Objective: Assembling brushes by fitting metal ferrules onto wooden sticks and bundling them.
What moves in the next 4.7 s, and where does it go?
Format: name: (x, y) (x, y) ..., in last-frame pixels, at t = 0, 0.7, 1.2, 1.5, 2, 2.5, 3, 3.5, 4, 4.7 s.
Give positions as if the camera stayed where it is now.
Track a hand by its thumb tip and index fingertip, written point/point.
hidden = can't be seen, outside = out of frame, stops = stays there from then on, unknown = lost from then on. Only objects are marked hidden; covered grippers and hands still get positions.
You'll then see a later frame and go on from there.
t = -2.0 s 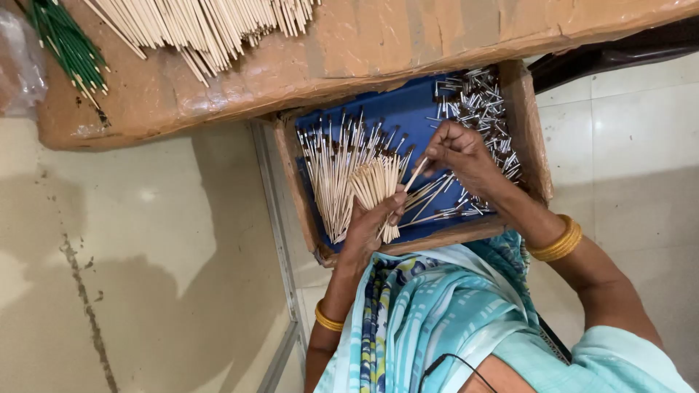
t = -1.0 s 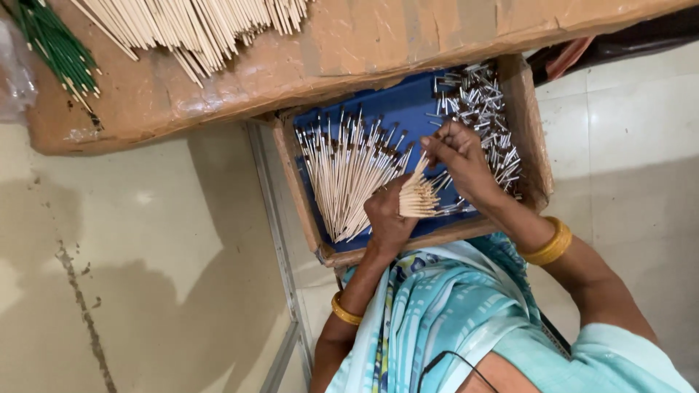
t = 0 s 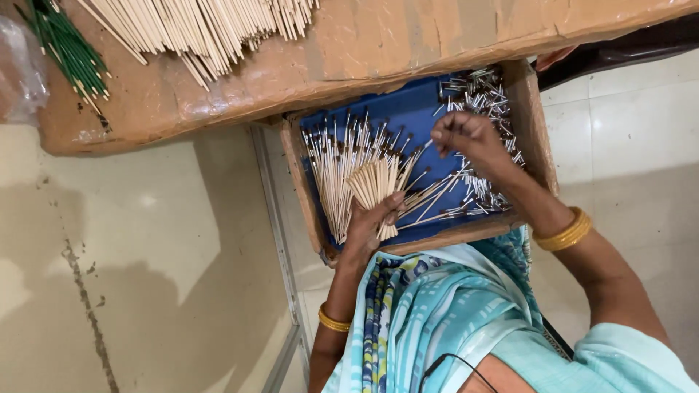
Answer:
bundle of wooden sticks: (377, 192) (379, 194) (407, 211) (360, 201) (369, 195) (402, 207) (361, 194) (374, 195) (397, 205) (357, 190)
left hand: (398, 196)/(398, 189) (403, 197)/(404, 189) (403, 214)/(402, 197) (378, 208)/(377, 201) (390, 197)/(392, 185) (402, 210)/(402, 191) (375, 194)/(379, 193) (393, 193)/(404, 191) (403, 204)/(397, 190) (379, 192)/(379, 188)
right hand: (436, 134)/(436, 137) (445, 142)/(443, 149) (431, 165)/(431, 170) (442, 143)/(442, 132) (430, 142)/(428, 146) (423, 158)/(424, 165) (425, 119)/(423, 108) (430, 146)/(425, 150) (416, 157)/(415, 164) (422, 101)/(423, 94)

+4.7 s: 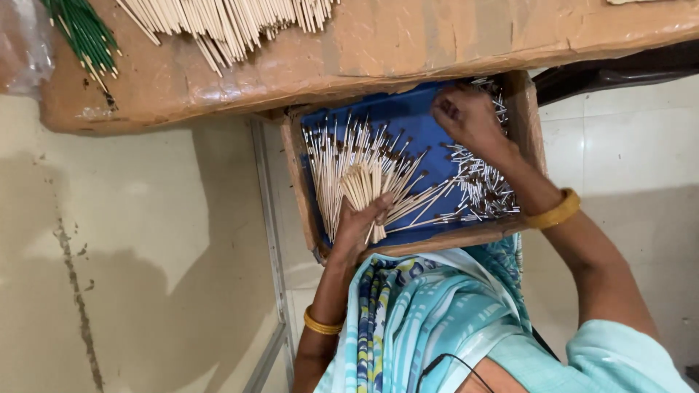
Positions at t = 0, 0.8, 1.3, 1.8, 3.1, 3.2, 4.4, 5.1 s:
bundle of wooden sticks: (365, 194) (392, 207) (364, 199) (381, 196) (376, 192) (375, 193) (378, 193) (369, 205)
left hand: (387, 197)/(386, 193) (394, 211)/(393, 193) (382, 201)/(373, 202) (403, 201)/(407, 194) (399, 199)/(402, 188) (402, 198)/(402, 190) (400, 197)/(403, 187) (383, 213)/(381, 202)
right hand: (434, 112)/(436, 106) (423, 157)/(423, 162) (435, 120)/(439, 116) (430, 162)/(430, 167) (434, 151)/(433, 155) (430, 160)/(429, 163) (434, 155)/(432, 158) (447, 117)/(458, 125)

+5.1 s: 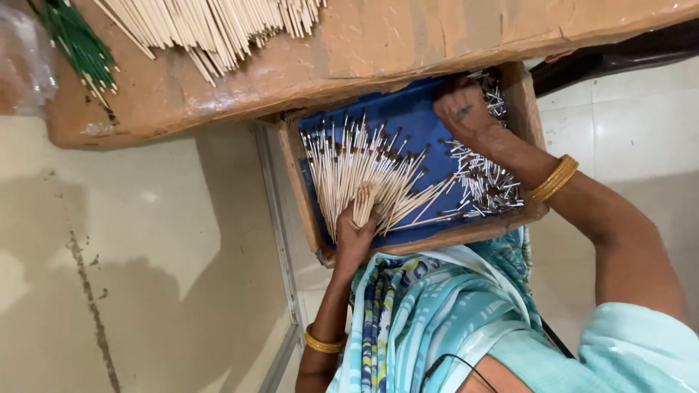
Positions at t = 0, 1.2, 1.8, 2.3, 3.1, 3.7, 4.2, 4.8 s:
bundle of wooden sticks: (364, 204) (365, 205) (361, 194) (372, 198) (350, 190) (367, 196) (360, 200) (368, 186)
left hand: (378, 211)/(376, 200) (376, 210)/(376, 197) (383, 198)/(381, 197) (397, 201)/(395, 204) (373, 193)/(374, 188) (386, 201)/(385, 190) (372, 206)/(368, 190) (390, 189)/(396, 180)
right hand: (438, 109)/(449, 117) (426, 134)/(423, 129) (421, 140)/(420, 142) (417, 157)/(415, 162) (401, 132)/(406, 134) (408, 152)/(410, 158) (429, 128)/(432, 119) (428, 138)/(429, 142)

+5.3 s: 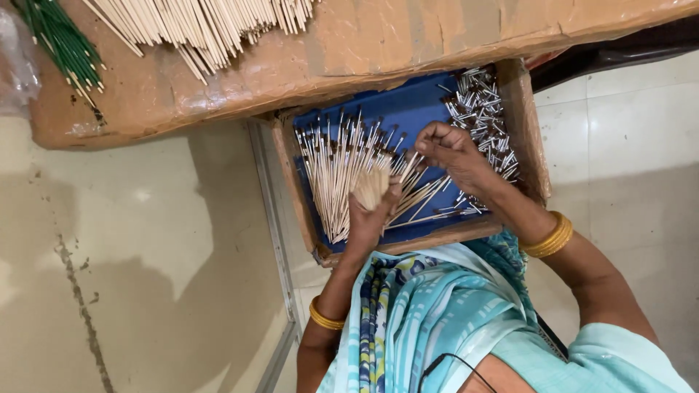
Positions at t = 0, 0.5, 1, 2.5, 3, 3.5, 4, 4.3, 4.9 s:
bundle of wooden sticks: (372, 189) (408, 197) (354, 195) (363, 193) (367, 184) (374, 182) (396, 201) (363, 196) (372, 188)
left hand: (397, 190)/(397, 179) (408, 195)/(407, 176) (370, 202)/(371, 199) (380, 195)/(383, 197) (384, 181)/(389, 172) (395, 186)/(402, 176) (393, 206)/(396, 191) (379, 201)/(381, 197) (395, 192)/(399, 185)
right hand: (421, 141)/(423, 149) (426, 140)/(435, 144) (443, 100)/(446, 102) (449, 126)/(451, 111) (445, 105)/(445, 95) (434, 136)/(435, 139) (419, 155)/(422, 156) (451, 115)/(441, 102) (427, 141)/(428, 145)

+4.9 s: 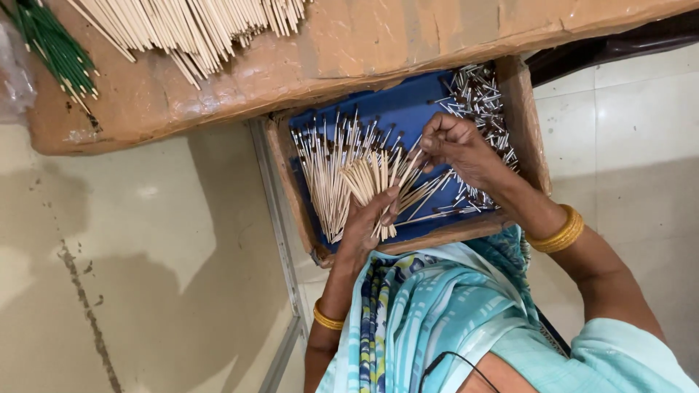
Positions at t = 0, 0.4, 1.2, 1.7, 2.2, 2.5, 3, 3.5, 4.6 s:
bundle of wooden sticks: (371, 188) (391, 202) (356, 185) (367, 184) (373, 186) (400, 195) (361, 192) (371, 184) (362, 187)
wooden stick with ferrule: hidden hidden hidden (398, 166) (414, 167) (414, 167) hidden hidden hidden
left hand: (394, 191)/(398, 183) (398, 204)/(396, 189) (375, 189)/(374, 178) (390, 185)/(392, 170) (397, 187)/(403, 176) (400, 199)/(399, 183) (375, 197)/(379, 190) (394, 188)/(401, 173) (375, 190)/(381, 183)
right hand: (426, 139)/(427, 142) (417, 157)/(420, 161) (441, 113)/(441, 112) (418, 124)/(416, 119) (431, 134)/(433, 138) (421, 145)/(422, 150) (456, 95)/(449, 79) (431, 130)/(428, 138) (444, 105)/(454, 99)

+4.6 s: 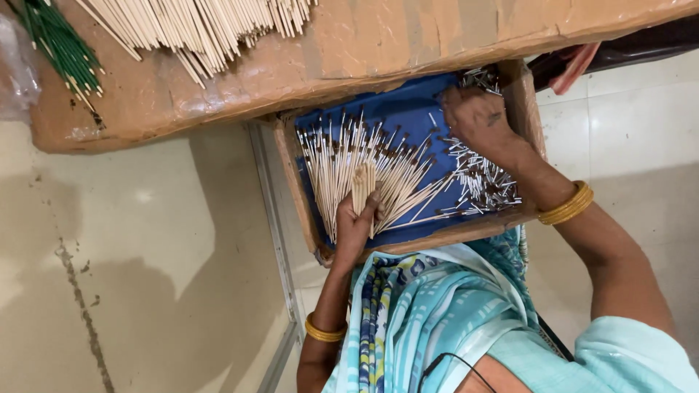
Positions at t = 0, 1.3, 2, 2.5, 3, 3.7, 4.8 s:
bundle of wooden sticks: (364, 190) (406, 199) (366, 186) (366, 186) (368, 187) (366, 200) (393, 202)
left hand: (377, 193)/(383, 186) (399, 203)/(402, 181) (387, 188)/(388, 172) (386, 185)/(388, 170) (388, 191)/(394, 178) (379, 200)/(377, 195) (394, 202)/(396, 183)
right hand: (445, 111)/(455, 105) (418, 151)/(422, 156) (425, 111)/(417, 107) (437, 136)/(430, 123) (423, 134)/(423, 136) (439, 130)/(446, 138) (414, 151)/(418, 156)

